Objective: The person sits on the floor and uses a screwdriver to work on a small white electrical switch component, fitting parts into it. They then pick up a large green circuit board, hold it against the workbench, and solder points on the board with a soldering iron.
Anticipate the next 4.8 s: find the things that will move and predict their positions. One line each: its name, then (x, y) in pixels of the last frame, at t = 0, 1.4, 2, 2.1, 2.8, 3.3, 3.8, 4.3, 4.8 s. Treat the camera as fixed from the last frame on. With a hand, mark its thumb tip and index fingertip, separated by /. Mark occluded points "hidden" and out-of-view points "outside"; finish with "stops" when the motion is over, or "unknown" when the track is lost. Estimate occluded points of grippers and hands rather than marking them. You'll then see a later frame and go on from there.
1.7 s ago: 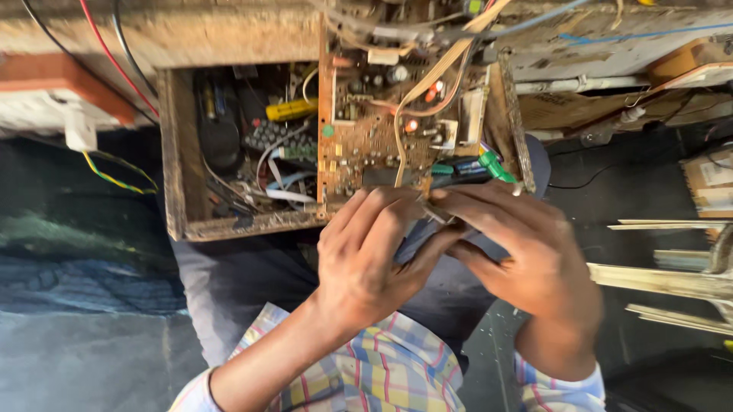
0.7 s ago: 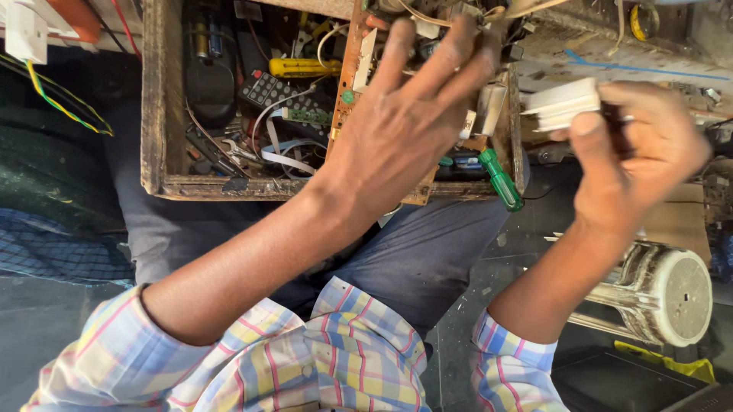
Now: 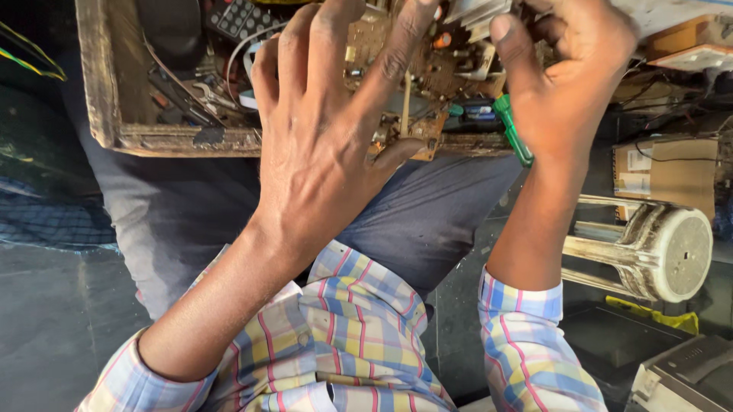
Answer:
large green and brown circuit board: (395, 57) (440, 71) (446, 22) (450, 21) (459, 16) (451, 30) (446, 20) (428, 0) outside
small silver-white finned component: (481, 11) (471, 14) outside outside outside (477, 4) (473, 1) (461, 9) (458, 8)
left hand: (409, 152)/(417, 18) (377, 159)/outside (351, 146)/outside (352, 147)/outside (373, 168)/outside (388, 174)/outside (360, 160)/outside (342, 138)/outside (327, 119)/outside
right hand: (504, 27)/(517, 10) (526, 25)/(523, 22) (507, 11)/outside (504, 15)/outside (506, 21)/outside (510, 17)/outside (503, 15)/outside (483, 24)/outside (478, 21)/(492, 3)

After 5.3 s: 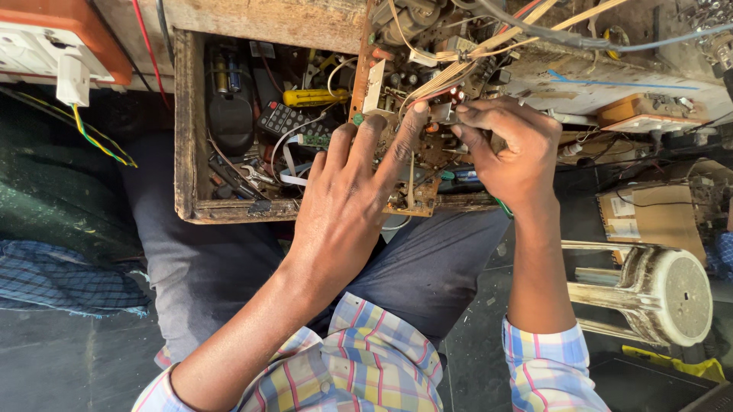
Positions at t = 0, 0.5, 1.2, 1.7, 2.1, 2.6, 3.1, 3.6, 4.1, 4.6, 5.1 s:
large green and brown circuit board: (415, 103) (426, 98) (420, 112) (440, 136) (414, 150) (435, 94) (442, 67) (440, 62) (430, 61) (416, 49) (398, 10)
small silver-white finned component: (444, 111) (442, 113) (457, 127) (457, 127) hidden hidden hidden hidden hidden hidden hidden
left hand: (362, 193)/(416, 98) (365, 199)/(422, 101) (369, 31)/(376, 38) (349, 56)/(371, 39) (297, 104)/(285, 70) (292, 101)/(300, 72) (383, 145)/(366, 92) (400, 139)/(389, 95) (390, 131)/(383, 92) (379, 118)/(365, 78) (372, 82)/(357, 49)
right hand: (457, 125)/(464, 113) (456, 128)/(462, 117) (355, 218)/(369, 189) (383, 250)/(410, 236) (502, 275)/(555, 235) (546, 200)/(540, 169) (555, 173)/(541, 136) (559, 177)/(542, 139) (551, 177)/(535, 137) (489, 179)/(522, 151) (482, 125)/(497, 100)

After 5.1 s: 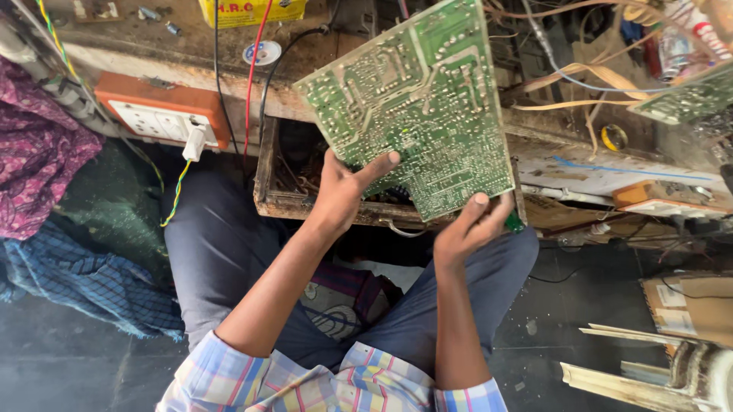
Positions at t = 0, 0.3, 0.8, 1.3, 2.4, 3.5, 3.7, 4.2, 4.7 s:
large green and brown circuit board: (417, 112) (417, 118) (417, 120) (410, 114) (415, 120) (415, 121) (420, 120) (423, 127) (420, 132)
left hand: (393, 159)/(385, 136) (396, 162)/(381, 133) (393, 164)/(386, 136) (391, 161)/(388, 138) (391, 165)/(386, 136) (389, 182)/(389, 150) (390, 181)/(390, 151) (393, 185)/(393, 156) (390, 187)/(391, 154)
right hand: (484, 197)/(498, 179) (477, 194)/(493, 183) (449, 202)/(460, 196) (418, 172)/(423, 160) (442, 183)/(449, 173) (402, 192)/(402, 165) (404, 193)/(403, 165) (408, 203)/(422, 186) (449, 224)/(455, 220)

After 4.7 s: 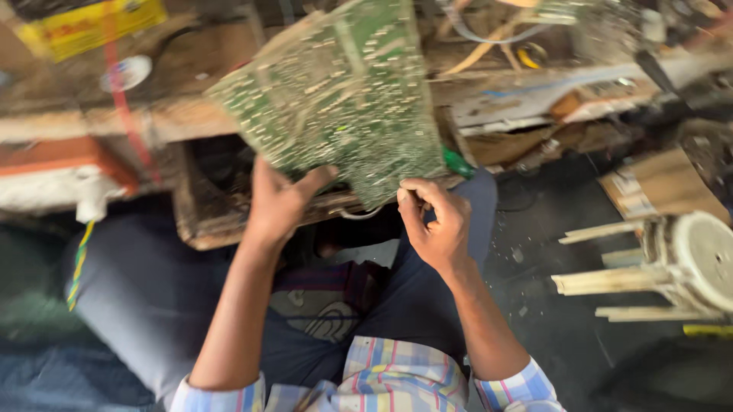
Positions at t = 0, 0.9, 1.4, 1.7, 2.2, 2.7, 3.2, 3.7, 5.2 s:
large green and brown circuit board: (344, 103) (324, 102) (325, 97) (325, 98) (326, 97) (325, 97) (325, 97) (324, 100) (354, 100)
black-handled soldering iron: (649, 66) (646, 79) (646, 63) (588, 64) (590, 68) (580, 66) (575, 68) (571, 66) (504, 186)
right hand: (404, 189)/(408, 182) (669, 66)/(663, 82) (677, 68)/(657, 85) (614, 61)/(605, 72) (620, 66)/(605, 79) (609, 67)/(597, 76) (599, 70)/(596, 67) (596, 70)/(593, 68) (531, 201)/(524, 185)

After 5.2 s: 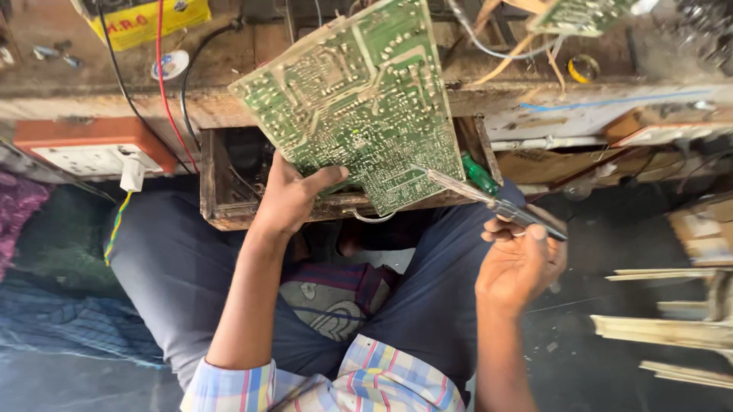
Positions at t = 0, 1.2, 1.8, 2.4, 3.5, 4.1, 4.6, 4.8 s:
black-handled soldering iron: (504, 208) (457, 187) (456, 193) (457, 193) (443, 206) (441, 210) (443, 212) (491, 206)
right hand: (537, 228)/(534, 210) (487, 206)/(475, 193) (482, 211)/(475, 194) (482, 211)/(475, 194) (464, 229)/(460, 210) (463, 233)/(456, 219) (464, 236)/(456, 225) (516, 236)/(510, 226)

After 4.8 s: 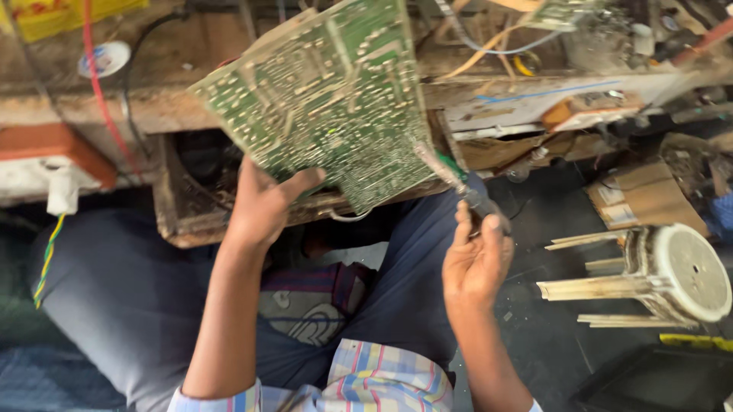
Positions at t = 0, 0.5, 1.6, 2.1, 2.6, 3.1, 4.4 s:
large green and brown circuit board: (332, 105) (323, 101) (320, 94) (320, 96) stops
black-handled soldering iron: (471, 195) (573, 99) (577, 81) (560, 82) (559, 79) (557, 81) (575, 74)
right hand: (496, 221)/(488, 212) (593, 111)/(592, 102) (601, 87)/(600, 82) (583, 86)/(583, 81) (584, 83)/(584, 79) (580, 87)/(581, 79) (596, 78)/(587, 91)

